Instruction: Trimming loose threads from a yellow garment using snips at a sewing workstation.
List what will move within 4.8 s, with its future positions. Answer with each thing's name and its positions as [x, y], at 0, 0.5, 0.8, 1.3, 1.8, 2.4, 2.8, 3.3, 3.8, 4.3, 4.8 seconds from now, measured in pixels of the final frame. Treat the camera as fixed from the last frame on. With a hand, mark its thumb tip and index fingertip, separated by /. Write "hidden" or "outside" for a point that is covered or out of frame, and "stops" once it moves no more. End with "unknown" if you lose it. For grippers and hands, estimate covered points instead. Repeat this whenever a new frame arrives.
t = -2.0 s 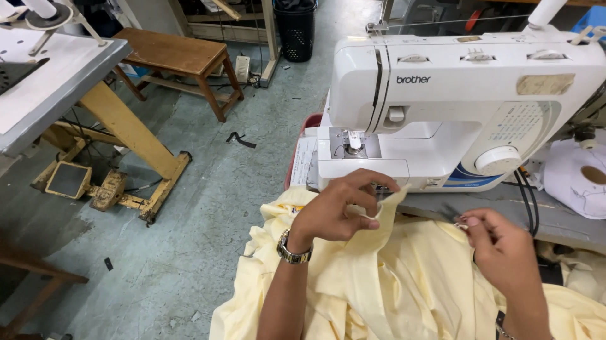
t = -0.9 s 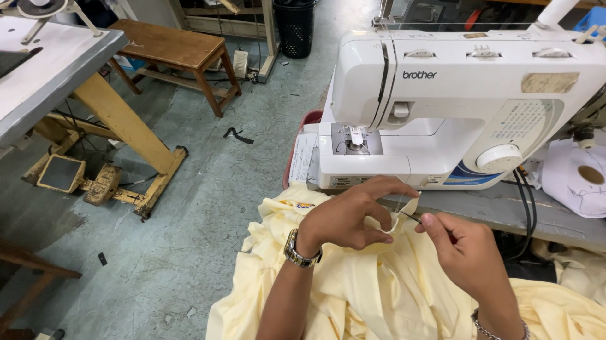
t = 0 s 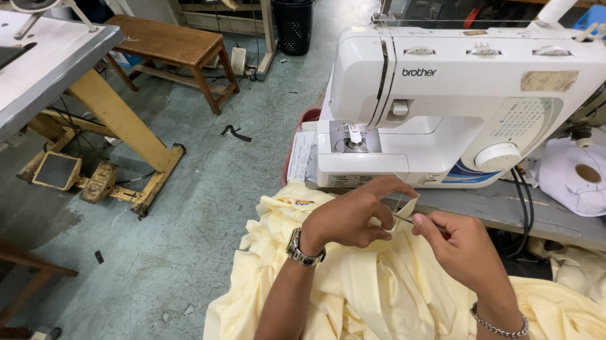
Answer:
pale yellow garment: [365, 279] [367, 278] [366, 275] [352, 272] [349, 272] [348, 271] [350, 272] [392, 295] [396, 299] [386, 315] [371, 299]
red-handled thread snips: [413, 222] [413, 225] [451, 222] [405, 241] [401, 246] [401, 244] [426, 250] [514, 269] [476, 258] [429, 267] [423, 259]
left hand: [395, 237]/[385, 238] [393, 238]/[392, 237] [379, 237]/[376, 232] [318, 200]/[289, 205] [343, 167]/[348, 153] [335, 132]/[345, 124] [314, 126]/[314, 118] [364, 238]/[393, 236] [393, 216]/[396, 227] [408, 248]/[404, 253] [391, 244]/[386, 246]
right hand: [417, 218]/[416, 242] [412, 219]/[413, 239] [434, 223]/[438, 234] [386, 247]/[384, 246] [383, 251]/[386, 253] [382, 246]/[393, 258] [403, 248]/[414, 264] [478, 262]/[474, 259] [455, 256]/[460, 270] [419, 278]/[412, 264] [413, 259]/[414, 261]

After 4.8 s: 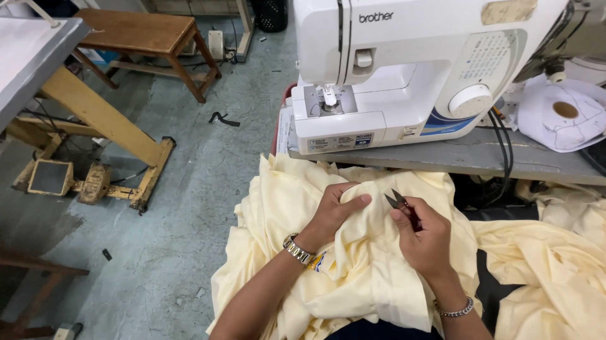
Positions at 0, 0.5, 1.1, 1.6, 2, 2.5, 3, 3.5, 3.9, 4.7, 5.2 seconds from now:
pale yellow garment: [358, 250] [358, 251] [359, 253] [363, 254] [363, 253] [362, 249] [353, 258] [364, 257] [364, 258] [362, 267] [362, 268]
red-handled thread snips: [404, 208] [396, 208] [397, 210] [400, 211] [407, 208] [417, 208] [377, 245] [399, 223] [396, 225] [386, 228] [385, 228]
left hand: [373, 198]/[369, 200] [379, 202]/[378, 202] [363, 191]/[368, 200] [379, 202]/[381, 199] [378, 202]/[382, 196] [362, 186]/[357, 179] [361, 211]/[368, 194] [369, 222]/[369, 197] [371, 224]/[373, 209] [363, 233]/[388, 199] [363, 235]/[381, 191]
right hand: [395, 208]/[397, 210] [384, 210]/[388, 212] [386, 209]/[388, 213] [390, 209]/[391, 212] [397, 207]/[398, 210] [390, 210]/[404, 217] [360, 252]/[370, 244] [400, 221]/[391, 231] [398, 219]/[393, 235] [386, 223]/[383, 237] [387, 224]/[383, 235]

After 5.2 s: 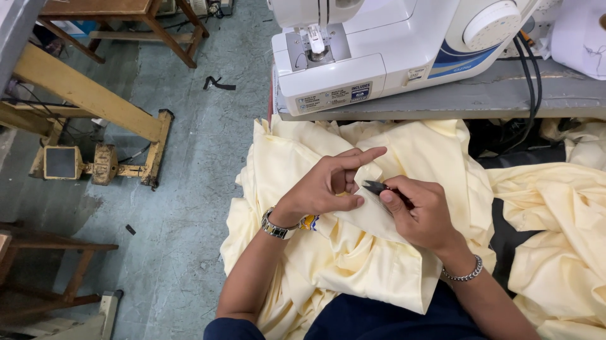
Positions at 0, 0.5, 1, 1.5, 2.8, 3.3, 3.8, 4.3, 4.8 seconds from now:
red-handled thread snips: [383, 190] [384, 192] [399, 201] [373, 234] [394, 193] [395, 193] [401, 198] [392, 211] [399, 189]
left hand: [360, 200]/[378, 149] [363, 209]/[384, 154] [359, 223]/[377, 139] [362, 196]/[375, 159] [374, 214]/[390, 156] [370, 217]/[393, 162] [377, 226]/[391, 141] [367, 192]/[369, 133] [370, 205]/[383, 150]
right hand: [385, 186]/[382, 198] [385, 189]/[383, 200] [371, 216]/[379, 207] [357, 237]/[359, 231] [383, 194]/[388, 202] [384, 190]/[389, 202] [381, 195]/[386, 200] [372, 225]/[379, 207] [391, 188]/[389, 195]

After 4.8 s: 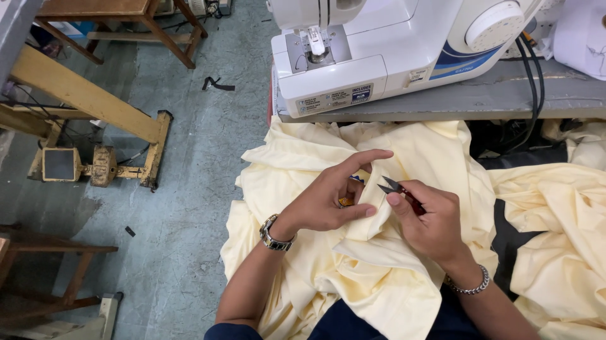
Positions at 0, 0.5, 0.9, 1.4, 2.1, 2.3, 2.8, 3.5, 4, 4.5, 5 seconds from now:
red-handled thread snips: [401, 192] [402, 192] [407, 191] [406, 190] [406, 190] [403, 189] [400, 195] [377, 228] [396, 202] [399, 196] [402, 197]
left hand: [371, 208]/[384, 152] [370, 213]/[385, 157] [372, 216]/[386, 148] [375, 217]/[393, 157] [375, 217]/[393, 156] [375, 220]/[392, 155] [368, 218]/[382, 155] [363, 191]/[372, 163] [366, 209]/[377, 149] [368, 220]/[381, 159] [369, 220]/[385, 155]
right hand: [392, 191]/[390, 198] [392, 190]/[393, 197] [399, 190]/[398, 200] [396, 186]/[397, 199] [397, 184]/[397, 200] [396, 181]/[394, 199] [388, 193]/[389, 200] [376, 218]/[364, 219] [387, 204]/[386, 207] [391, 193]/[389, 201] [393, 195]/[393, 202]

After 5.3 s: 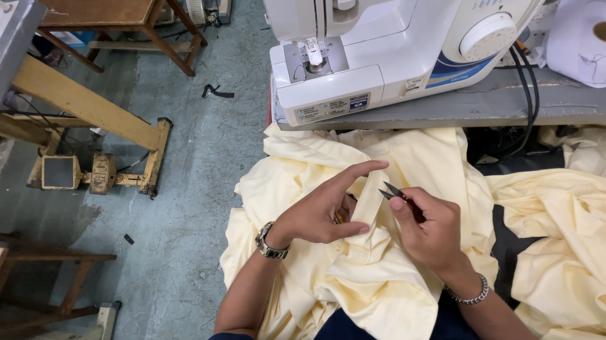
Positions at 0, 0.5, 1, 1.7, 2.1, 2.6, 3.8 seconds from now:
red-handled thread snips: [401, 198] [398, 197] [405, 203] [392, 206] [395, 200] [398, 199] [402, 192]
left hand: [366, 227]/[383, 161] [370, 229]/[389, 166] [368, 242]/[380, 160] [365, 205]/[363, 152] [370, 219]/[376, 166] [367, 221]/[375, 163] [373, 222]/[381, 163]
right hand: [395, 195]/[392, 206] [392, 193]/[389, 206] [384, 196]/[388, 197] [382, 205]/[377, 209] [386, 198]/[386, 202] [389, 197]/[388, 202] [393, 193]/[393, 200]

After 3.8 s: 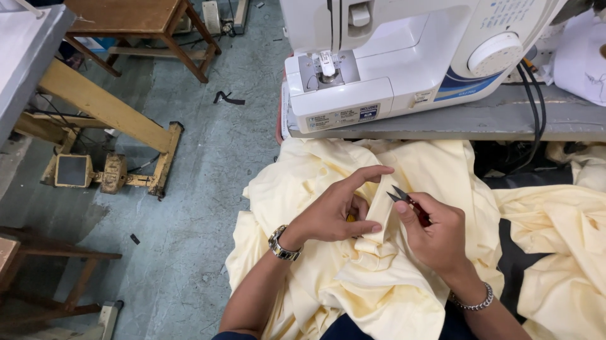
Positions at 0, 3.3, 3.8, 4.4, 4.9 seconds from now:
pale yellow garment: [367, 251] [340, 237] [353, 252] [365, 247] [363, 244]
left hand: [379, 229]/[389, 171] [386, 179]/[389, 147] [378, 199]/[374, 168] [382, 211]/[381, 168] [376, 208]/[380, 166]
right hand: [400, 201]/[399, 208] [416, 202]/[412, 199] [398, 215]/[399, 213] [407, 193]/[402, 206] [408, 195]/[405, 208]

